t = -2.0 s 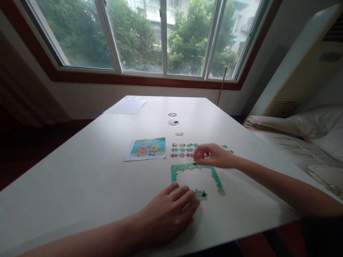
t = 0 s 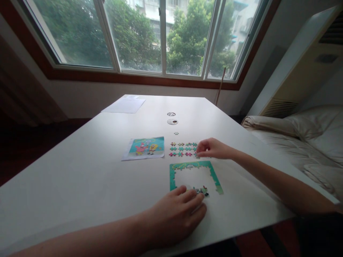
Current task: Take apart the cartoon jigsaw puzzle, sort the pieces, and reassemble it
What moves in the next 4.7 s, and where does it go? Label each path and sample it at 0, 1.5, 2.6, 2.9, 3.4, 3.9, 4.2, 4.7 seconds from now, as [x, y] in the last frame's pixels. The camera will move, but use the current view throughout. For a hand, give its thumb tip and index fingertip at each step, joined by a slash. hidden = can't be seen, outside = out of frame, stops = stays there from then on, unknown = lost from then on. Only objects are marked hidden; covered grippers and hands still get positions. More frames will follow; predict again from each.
light green puzzle piece: [197, 154] [221, 187] [223, 191] stops
light green edge puzzle piece: [176, 133] [176, 133] [180, 135] [201, 165] [212, 188] [217, 190] [216, 191] [217, 194]
left hand: [200, 218]/[206, 210] [225, 222]/[223, 196] [204, 216]/[208, 198] [205, 216]/[209, 197] [207, 217]/[211, 198] [215, 217]/[216, 196] [216, 218]/[214, 196] [185, 186]/[186, 167]
right hand: [198, 157]/[198, 155] [225, 192]/[223, 187] [180, 137]/[180, 135] [200, 165]/[200, 164] [212, 188]/[214, 187] [225, 193]/[220, 191] [224, 193]/[218, 193] [223, 185]/[213, 166]

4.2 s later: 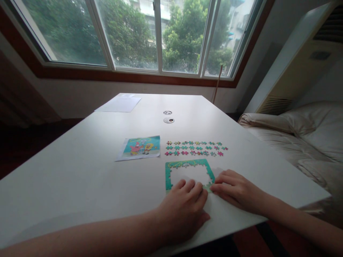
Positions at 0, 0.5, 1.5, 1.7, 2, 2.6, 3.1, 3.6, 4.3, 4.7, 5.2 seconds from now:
bright pink puzzle piece: [220, 153] [220, 153] [220, 153] [220, 153] [220, 153] [223, 153] [223, 156] [181, 186] stops
pink puzzle piece: [184, 153] [184, 153] [184, 153] [184, 153] [184, 153] [184, 153] [184, 153] [184, 153] [184, 153] [184, 154] [186, 177]
left hand: [209, 218]/[208, 196] [178, 186]/[180, 166] [173, 200]/[172, 168] [170, 197]/[171, 168] [168, 197]/[168, 170] [169, 196]/[170, 169] [168, 198]/[170, 172] [172, 217]/[183, 201] [171, 218]/[182, 202] [172, 216]/[181, 197] [174, 215]/[182, 197]
right hand: [218, 192]/[212, 192] [217, 184]/[207, 164] [217, 188]/[207, 165] [222, 166]/[215, 157] [224, 153]/[221, 151] [225, 155]/[222, 153] [223, 157]/[223, 157] [181, 188]/[180, 187] [182, 172]/[182, 173] [184, 155]/[184, 153] [188, 177]/[187, 175]

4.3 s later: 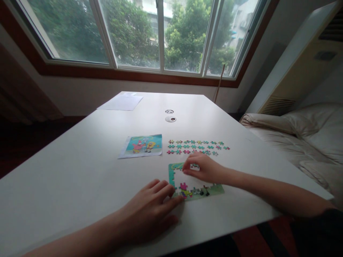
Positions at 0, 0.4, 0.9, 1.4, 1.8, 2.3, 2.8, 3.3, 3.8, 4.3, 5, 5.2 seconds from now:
pink puzzle piece: [186, 151] [187, 152] [189, 176] [188, 184] [188, 184] [187, 187] stops
pink and teal face puzzle piece: [195, 152] [195, 152] [195, 152] [195, 152] [195, 152] [195, 152] [194, 154] [189, 173] [186, 179] stops
left hand: [175, 216]/[185, 200] [176, 214]/[185, 195] [177, 213]/[186, 195] [178, 212]/[187, 196] [179, 212]/[187, 196] [179, 211]/[188, 194] [180, 213]/[190, 192] [180, 213]/[190, 193] [180, 213]/[190, 193] [179, 212]/[189, 193] [176, 212]/[182, 200] [172, 197]/[177, 189]
right hand: [185, 171]/[185, 171] [187, 153]/[186, 152] [191, 176]/[191, 174] [187, 187]/[188, 182] [187, 190]/[189, 184] [197, 152]/[196, 151] [194, 157]/[194, 154] [191, 172]/[181, 170] [186, 180]/[178, 170] [187, 176]/[187, 177] [180, 154]/[179, 152] [181, 156]/[181, 152]

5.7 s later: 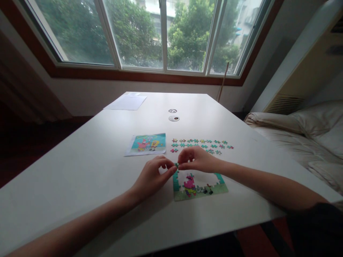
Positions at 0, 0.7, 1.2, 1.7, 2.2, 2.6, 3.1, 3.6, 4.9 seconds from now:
teal puzzle piece with pink tip: [177, 165] [179, 167] [180, 169] [180, 169] [179, 170] [180, 168] [181, 170] [181, 170] [184, 165]
left hand: [176, 167]/[175, 170] [175, 169]/[175, 171] [171, 174]/[177, 173] stops
right hand: [179, 169]/[180, 165] [183, 168]/[184, 167] [184, 169]/[187, 168] [183, 171]/[187, 170] [182, 172]/[181, 168] [185, 173]/[185, 168] [186, 170]/[186, 169] [185, 171]/[187, 170] [187, 167]/[188, 164]

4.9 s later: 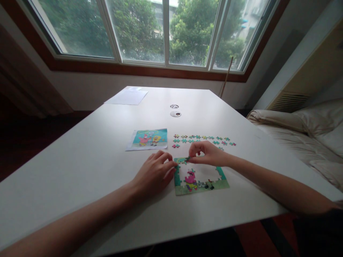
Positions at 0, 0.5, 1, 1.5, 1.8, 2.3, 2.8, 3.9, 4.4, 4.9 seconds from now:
pink and green puzzle piece: [176, 146] [176, 146] [176, 146] [176, 146] [176, 146] [176, 146] [176, 146] [185, 165] [189, 166] [189, 167]
left hand: [173, 169]/[178, 167] [176, 171]/[183, 166] [178, 172]/[184, 168] [179, 174]/[184, 166] [176, 175]/[181, 162] [175, 182]/[178, 163] [174, 182]/[177, 163] [178, 186]/[180, 174] [181, 189]/[184, 176] [179, 189]/[184, 178]
right hand: [189, 162]/[190, 160] [190, 162]/[188, 162] [189, 165]/[190, 165] [191, 165]/[190, 165] [200, 168]/[196, 166] [218, 188]/[208, 160] [185, 146]/[182, 145] [189, 168]/[184, 169] [195, 173]/[190, 173] [199, 173]/[191, 173]

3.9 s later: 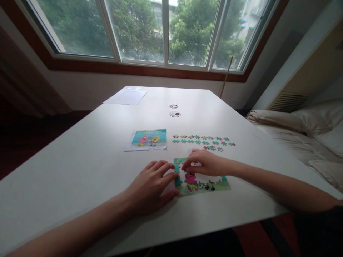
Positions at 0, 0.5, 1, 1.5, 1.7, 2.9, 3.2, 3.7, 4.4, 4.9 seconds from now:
teal and pink puzzle piece: [223, 143] [223, 143] [223, 143] [224, 142] [225, 143] [188, 169] [185, 170] [185, 170] [184, 171] [184, 173]
left hand: [177, 190]/[180, 177] [180, 194]/[184, 180] [179, 194]/[183, 182] [176, 191]/[180, 181] [177, 192]/[180, 180] [178, 193]/[185, 176] [179, 193]/[186, 177] [178, 193]/[185, 178] [180, 195]/[186, 178] [173, 189]/[181, 179]
right hand: [189, 171]/[183, 172] [195, 177]/[189, 177] [199, 177]/[191, 177] [226, 143]/[224, 143] [226, 144]/[225, 143] [191, 168]/[190, 167] [192, 174]/[189, 172] [193, 175]/[188, 171] stops

